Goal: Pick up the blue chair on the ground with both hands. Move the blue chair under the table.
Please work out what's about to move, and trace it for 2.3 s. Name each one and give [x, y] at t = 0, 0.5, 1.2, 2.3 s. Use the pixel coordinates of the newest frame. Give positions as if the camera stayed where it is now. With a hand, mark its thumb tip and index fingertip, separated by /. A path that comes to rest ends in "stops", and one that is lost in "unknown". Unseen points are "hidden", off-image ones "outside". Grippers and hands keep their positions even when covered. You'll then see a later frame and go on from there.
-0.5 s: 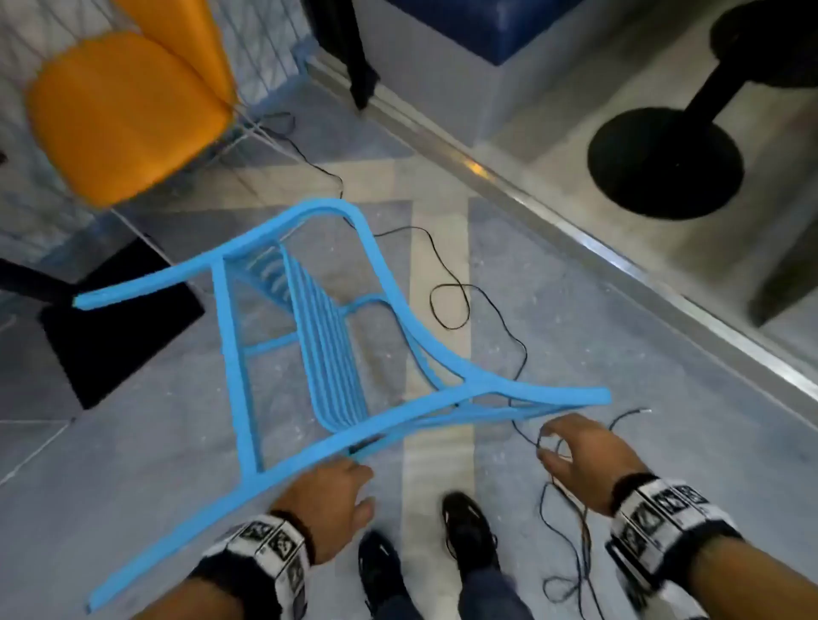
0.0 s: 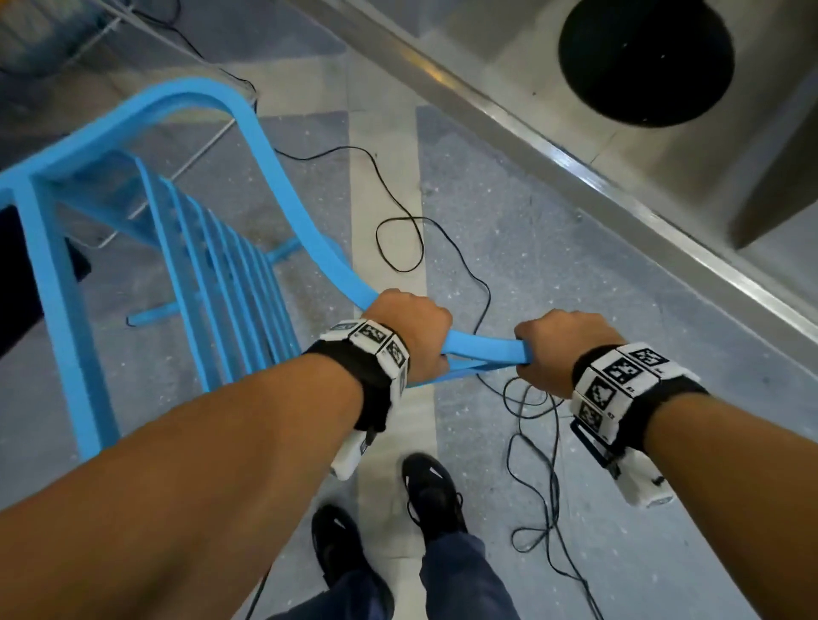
blue slatted chair: [224, 284] [45, 273] hidden outside
left hand: [443, 354]/[428, 339] [331, 385]/[305, 360] unknown
right hand: [522, 356]/[526, 351] [448, 387]/[441, 370] unknown

